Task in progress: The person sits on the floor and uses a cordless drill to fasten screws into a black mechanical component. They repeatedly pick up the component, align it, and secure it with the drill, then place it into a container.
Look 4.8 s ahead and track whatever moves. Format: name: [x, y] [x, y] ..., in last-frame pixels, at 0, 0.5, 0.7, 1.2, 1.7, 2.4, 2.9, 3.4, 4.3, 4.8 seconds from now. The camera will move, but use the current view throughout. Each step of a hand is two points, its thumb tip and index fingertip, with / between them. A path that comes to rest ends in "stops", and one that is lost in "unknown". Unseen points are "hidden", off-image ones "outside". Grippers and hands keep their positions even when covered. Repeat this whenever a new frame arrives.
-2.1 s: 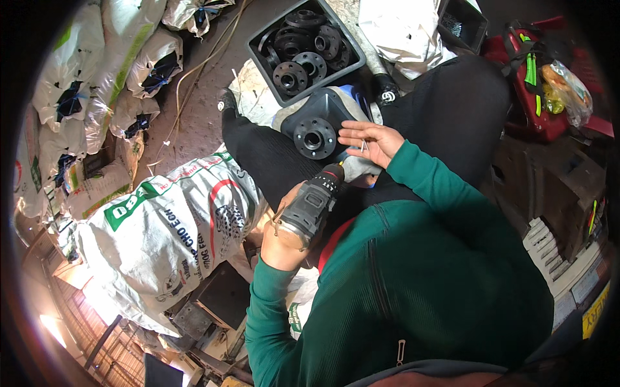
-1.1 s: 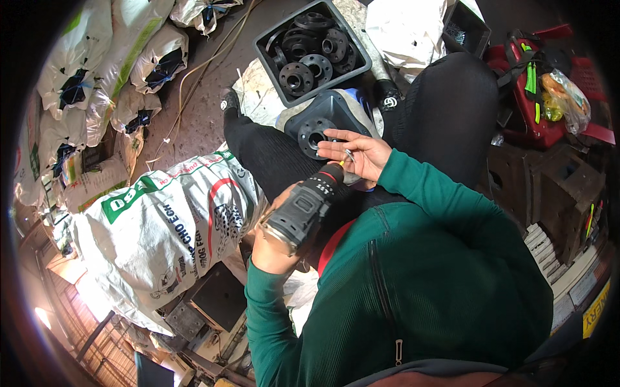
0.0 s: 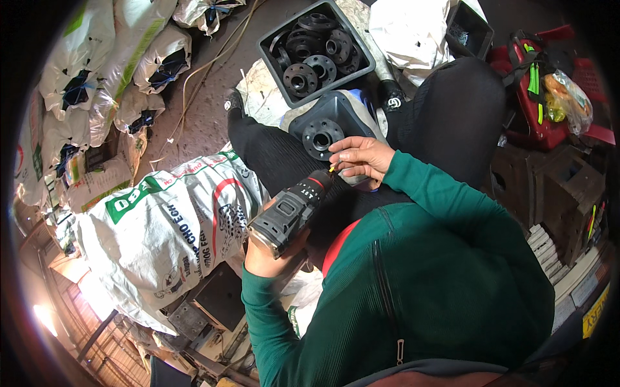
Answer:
grey cordless drill: [289, 212] [279, 199] [273, 179] [282, 172] [294, 171] [318, 218] [322, 232] stops
black plastic horn with flange: [327, 126] [327, 126] [325, 125] [328, 125] [330, 120] [335, 122] [216, 251] [111, 292] hidden hidden
black square plastic horn: hidden hidden hidden hidden hidden hidden hidden hidden [134, 207] [333, 134]
few silver screws: [338, 163] [336, 146] hidden hidden hidden hidden hidden hidden hidden hidden
left hand: [303, 234]/[291, 202] [293, 218]/[285, 191] [287, 197]/[276, 169] [292, 180]/[288, 157] [296, 168]/[298, 145] [318, 243]/[312, 207] [225, 267]/[223, 258] [171, 308]/[163, 301] [139, 259]/[132, 247] [305, 139]/[289, 137]
right hand: [342, 155]/[331, 150] [349, 135]/[341, 136] [345, 128]/[344, 130] [334, 143]/[336, 145] [332, 145]/[338, 148] [325, 117]/[332, 123] [246, 192]/[239, 196] [317, 112]/[314, 119] [353, 41]/[356, 36] [344, 40]/[356, 38]

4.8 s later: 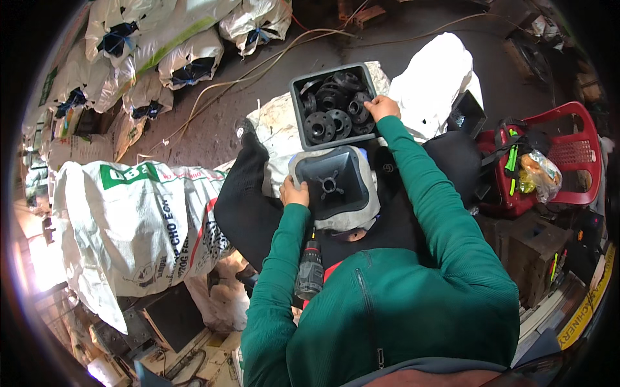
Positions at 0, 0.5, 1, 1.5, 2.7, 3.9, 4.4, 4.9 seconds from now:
grey cordless drill: [310, 271] [310, 271] [314, 272] [281, 252] [284, 256] [265, 198] [258, 188] [276, 199]
black round flange with holes: [359, 107] [329, 185] [329, 180] [324, 183] [324, 183] [319, 192] [316, 185] [322, 188]
left hand: [305, 181]/[290, 176] [289, 248]/[285, 228] [307, 290]/[301, 256] [302, 276]/[282, 240] [304, 280]/[293, 249] [284, 215]/[273, 201] [281, 205]/[271, 199] [287, 214]/[285, 193]
right hand: [364, 103]/[373, 104] [338, 175]/[344, 176] [337, 171]/[344, 166] [347, 193]/[332, 164] [351, 228]/[310, 199] [326, 178]/[327, 177] [322, 173]/[324, 171] [330, 183]/[332, 172]

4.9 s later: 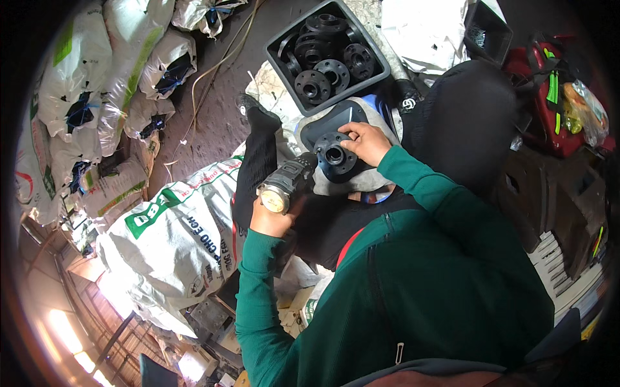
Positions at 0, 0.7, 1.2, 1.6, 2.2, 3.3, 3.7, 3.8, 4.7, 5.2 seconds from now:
grey cordless drill: [288, 182] [261, 197] [337, 241] [331, 238] [337, 234] [301, 246] [310, 262] [309, 259] [303, 254] [304, 257]
handful of silver screws: hidden hidden hidden hidden hidden [495, 55] [367, 163] [366, 163] [366, 166] [361, 166]
left hand: [299, 201]/[291, 179] [282, 219]/[273, 203] [341, 254]/[322, 226] [343, 250]/[314, 228] [350, 251]/[321, 225] [319, 253]/[310, 240] [328, 269]/[302, 240] [327, 265]/[305, 240] [322, 260]/[301, 233] [321, 261]/[309, 237]
right hand: [343, 144]/[342, 131] [338, 140]/[337, 126] [480, 82]/[472, 60] [476, 31]/[467, 19] [472, 37]/[472, 33] [498, 31]/[499, 51] [354, 134]/[374, 149] [351, 137]/[370, 151] [343, 150]/[363, 155] [339, 148]/[361, 157]

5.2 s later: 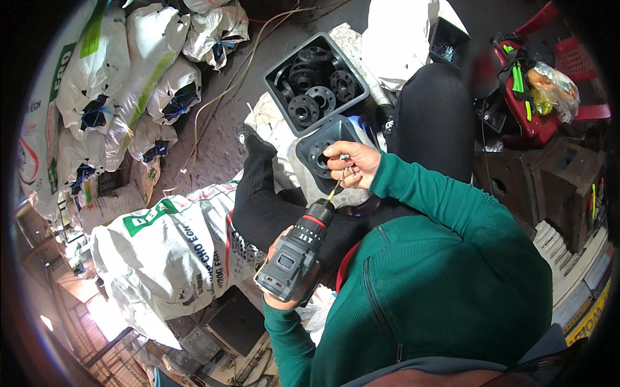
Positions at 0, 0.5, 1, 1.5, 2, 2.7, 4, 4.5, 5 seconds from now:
grey cordless drill: [294, 253] [288, 256] [272, 261] [272, 257] [269, 249] [272, 256] [280, 256] [283, 256] [286, 248]
handful of silver screws: [346, 166] [340, 167] [337, 162] [339, 164] [341, 182] [333, 168] [337, 181] [343, 181] [368, 166]
left hand: [312, 260]/[299, 232] [303, 261]/[288, 233] [290, 267]/[276, 250] [290, 263]/[278, 246] [299, 262]/[289, 241] [296, 269]/[283, 250] [304, 269]/[289, 251] [306, 268]/[286, 246] [304, 259]/[287, 232]
right hand: [325, 151]/[345, 158] [327, 140]/[342, 156] [326, 139]/[341, 156] [328, 138]/[353, 158] [329, 178]/[341, 174] [330, 163]/[322, 167] [320, 165]/[309, 178] [320, 174]/[316, 182] [349, 149]/[342, 164]

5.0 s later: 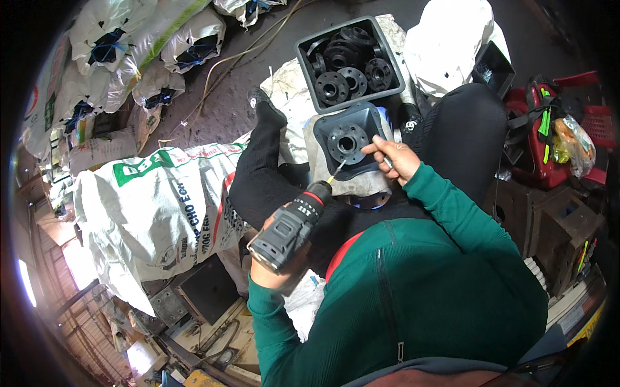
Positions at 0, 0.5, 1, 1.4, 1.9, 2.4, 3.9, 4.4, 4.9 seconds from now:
grey cordless drill: [290, 227] [298, 201] [308, 164] [311, 138] [318, 136] [326, 147] [305, 219] [294, 202] [306, 188]
left hand: [305, 242]/[295, 211] [310, 220]/[299, 191] [316, 185]/[309, 151] [313, 161]/[313, 134] [314, 158]/[321, 123] [324, 164]/[330, 134] [319, 242]/[315, 221] [306, 222]/[297, 196] [313, 206]/[308, 176]
right hand: [374, 139]/[361, 153] [389, 122]/[377, 129] [360, 136]/[357, 132] [359, 140]/[360, 145] [355, 141]/[356, 147] [355, 142]/[358, 148] [365, 167]/[354, 169] [378, 140]/[371, 141] [360, 150]/[361, 151]

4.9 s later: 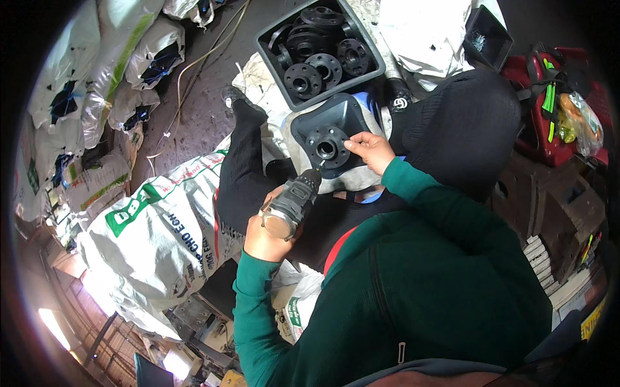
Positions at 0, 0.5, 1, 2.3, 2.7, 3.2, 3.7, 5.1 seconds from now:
grey cordless drill: [290, 205] [299, 201] [293, 198] [295, 236] [290, 236] [299, 233] [304, 199] [323, 249]
left hand: [300, 222]/[290, 192] [303, 215]/[299, 184] [311, 215]/[300, 199] [319, 253]/[299, 220] [308, 254]/[294, 228] [312, 250]/[298, 214] [316, 218]/[308, 183] [324, 263]/[312, 230]
right hand: [344, 145]/[346, 144] [340, 149]/[341, 152] [340, 145]/[347, 144] [355, 143]/[335, 158] [348, 160]/[341, 160] [348, 160]/[342, 162] [338, 161]/[341, 160] [332, 158]/[332, 157]

